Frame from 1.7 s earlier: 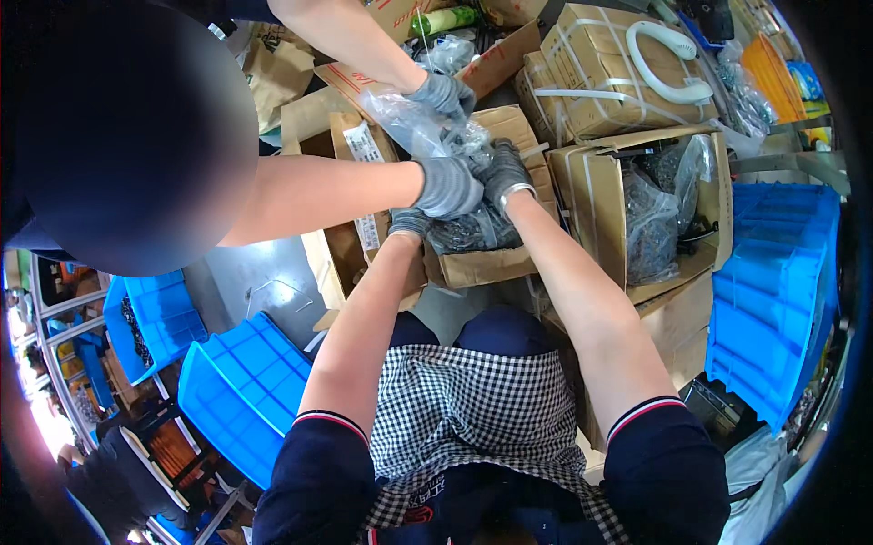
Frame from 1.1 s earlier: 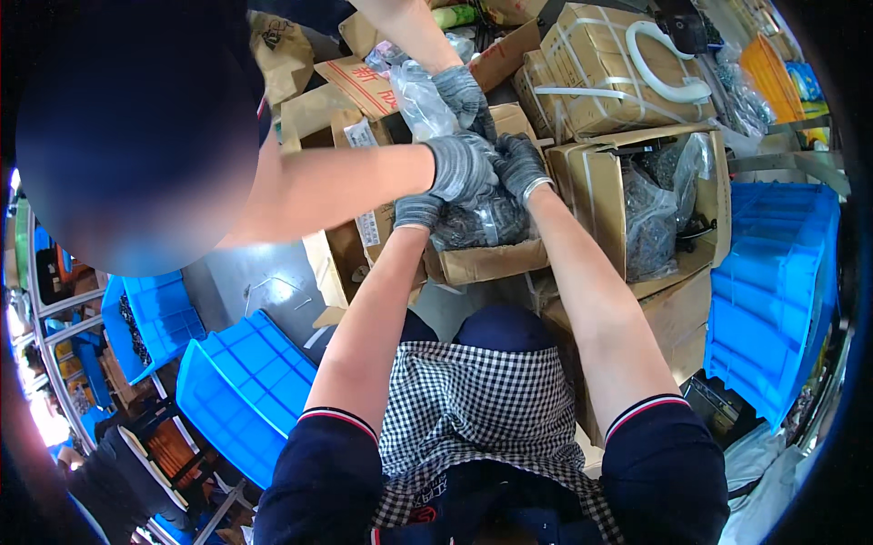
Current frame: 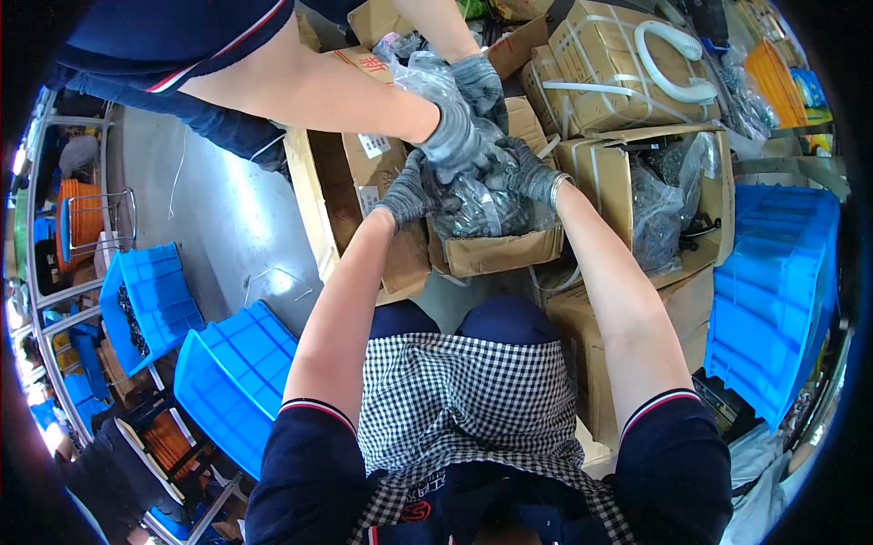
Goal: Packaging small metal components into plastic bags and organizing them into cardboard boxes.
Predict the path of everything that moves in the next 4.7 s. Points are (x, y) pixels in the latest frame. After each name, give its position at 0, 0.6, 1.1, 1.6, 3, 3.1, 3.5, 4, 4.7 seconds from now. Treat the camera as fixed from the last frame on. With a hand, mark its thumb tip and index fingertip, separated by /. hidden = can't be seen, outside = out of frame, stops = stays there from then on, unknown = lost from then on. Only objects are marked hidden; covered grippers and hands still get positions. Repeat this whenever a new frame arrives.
clear plastic bag: (479, 199) (485, 190) (479, 191) (470, 189) (471, 187) (469, 184) (467, 174) (478, 135) (539, 115)
left hand: (463, 212)/(449, 142) (462, 190)/(442, 145) (455, 194)/(436, 147) (429, 154)/(437, 149) (445, 170)/(435, 156) (444, 165)/(434, 154) (431, 149)/(429, 150) (437, 127)/(439, 114) (513, 96)/(498, 95)
right hand: (488, 186)/(487, 149) (488, 174)/(482, 151) (489, 147)/(487, 139) (500, 167)/(504, 150) (486, 164)/(494, 160) (484, 150)/(486, 153) (485, 140)/(477, 148) (495, 91)/(479, 95) (514, 58)/(502, 59)

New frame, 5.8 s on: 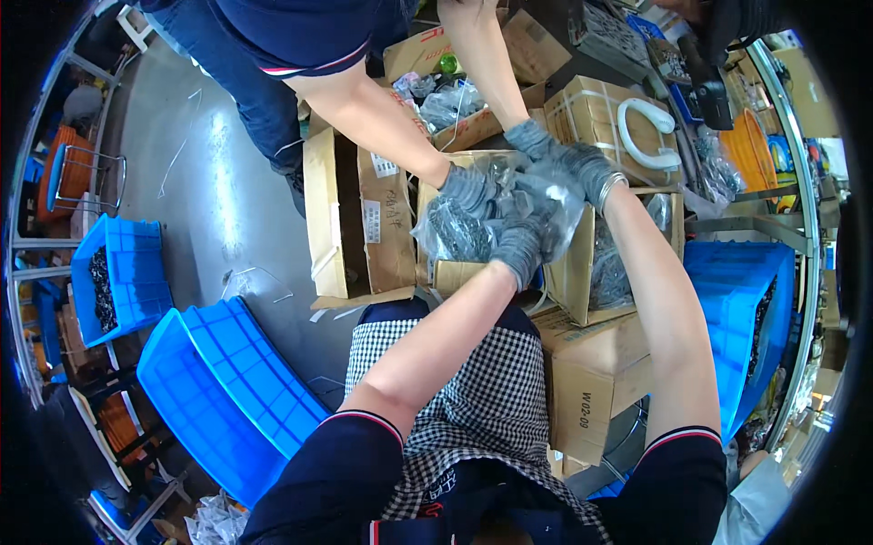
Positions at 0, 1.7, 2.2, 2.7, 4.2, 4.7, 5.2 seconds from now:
clear plastic bag: (548, 202) (546, 181) (532, 162) (550, 176) (562, 245) (483, 336) (504, 371)
left hand: (540, 204)/(534, 187) (560, 166)/(550, 170) (546, 135)/(534, 134) (542, 154)/(534, 137) (445, 309)/(445, 308) (502, 291)/(512, 307) (469, 357)/(474, 351)
right hand: (551, 164)/(552, 161) (548, 172)/(542, 163) (541, 149)/(542, 133) (565, 151)/(566, 122) (596, 304)/(603, 261) (518, 337)/(528, 314) (531, 334)/(519, 331)

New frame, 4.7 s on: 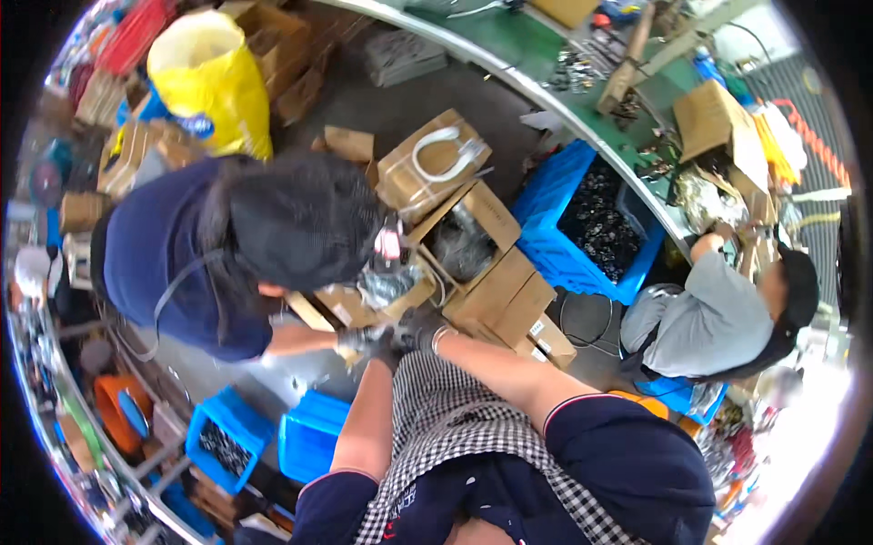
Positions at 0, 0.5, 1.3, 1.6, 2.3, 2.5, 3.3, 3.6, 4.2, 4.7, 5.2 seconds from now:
clear plastic bag: (396, 341) (422, 345) (442, 390) (452, 393) (385, 412) (367, 408) (300, 416) (296, 421) (300, 426) (231, 413) (166, 291)
left hand: (392, 323)/(405, 322) (409, 346)/(413, 341) (456, 396)/(461, 354) (450, 389)/(443, 370) (385, 407)/(377, 400) (364, 406)/(358, 398) (292, 397)/(300, 391) (289, 397)/(299, 393) (290, 401)/(300, 397) (220, 403)/(221, 397) (168, 293)/(162, 290)
right hand: (405, 335)/(408, 324) (408, 332)/(416, 328) (435, 381)/(440, 376) (466, 378)/(460, 372) (458, 386)/(459, 385) (434, 392)/(434, 389) (299, 420)/(299, 406) (291, 421)/(291, 409) (295, 432)/(291, 413) (307, 396)/(308, 385) (280, 395)/(288, 392)

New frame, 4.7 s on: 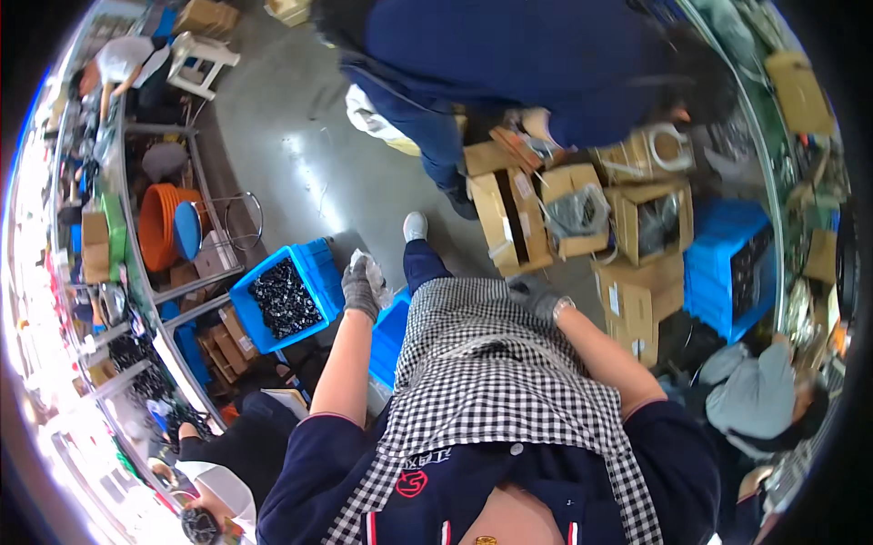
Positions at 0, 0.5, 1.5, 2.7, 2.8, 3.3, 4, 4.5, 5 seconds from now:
clear plastic bag: (371, 278) (340, 111) hidden hidden hidden hidden hidden hidden hidden
small clear bag of dark screws: (577, 213) (577, 213) (577, 213) (577, 213) (577, 213) (581, 214) (559, 221) (589, 227) (588, 218)
left hand: (365, 261)/(363, 255) (345, 114)/(332, 108) (394, 115)/(391, 99) (567, 262)/(566, 247) (565, 251)/(562, 239) (587, 241)/(576, 233) (557, 211)/(555, 210) (596, 213)/(587, 218) (598, 207)/(589, 211)
right hand: (511, 294)/(511, 283) (467, 281)/(474, 280) (486, 307)/(489, 302) (652, 298)/(650, 295) (647, 285)/(645, 281) (621, 229)/(622, 220) (589, 221)/(590, 203) (652, 224)/(644, 215) (648, 220)/(641, 211)

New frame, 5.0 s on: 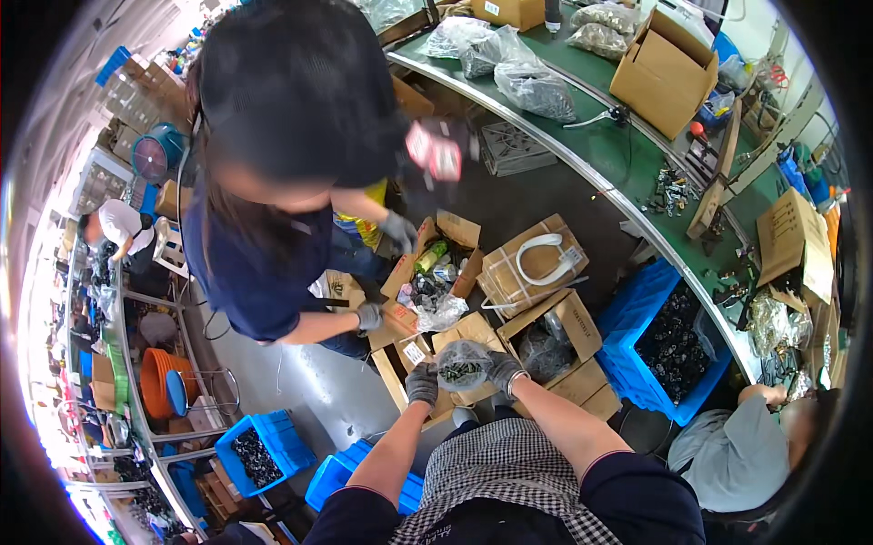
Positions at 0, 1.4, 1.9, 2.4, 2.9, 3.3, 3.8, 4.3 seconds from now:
small clear bag of dark screws: (462, 367) hidden (485, 390) (491, 423) (478, 393) (477, 366) stops
left hand: (434, 364)/(431, 369) (476, 387)/(474, 384) (462, 402)/(459, 405) (471, 437)/(469, 439) (453, 405)/(450, 409) (469, 379)/(465, 381) (483, 385)/(479, 387) (448, 439)/(444, 435)
right hand: (483, 361)/(481, 353) (506, 366)/(510, 365) (497, 401)/(501, 397) (507, 431)/(510, 428) (493, 402)/(496, 397) (493, 377)/(500, 377) (496, 379)/(502, 379) (527, 416)/(530, 415)

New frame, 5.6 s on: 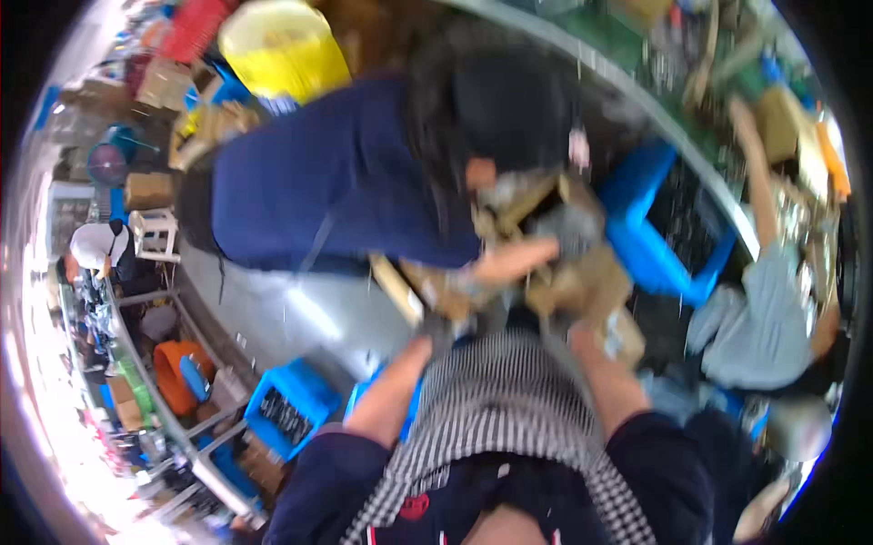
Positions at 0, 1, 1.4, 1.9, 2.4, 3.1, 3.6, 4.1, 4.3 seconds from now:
left hand: (447, 326)/(446, 324) (461, 289)/(452, 277) (470, 279)/(466, 259) (453, 277)/(440, 268) (449, 277)/(442, 277) (462, 286)/(459, 275) (475, 286)/(466, 279) (482, 283)/(474, 274) (481, 295)/(473, 287)
right hand: (561, 312)/(554, 307) (491, 283)/(508, 265) (484, 270)/(502, 249) (491, 248)/(489, 234) (512, 229)/(505, 227) (486, 248)/(489, 243) (482, 255)/(490, 237) (495, 267)/(501, 255) (494, 273)/(500, 262)

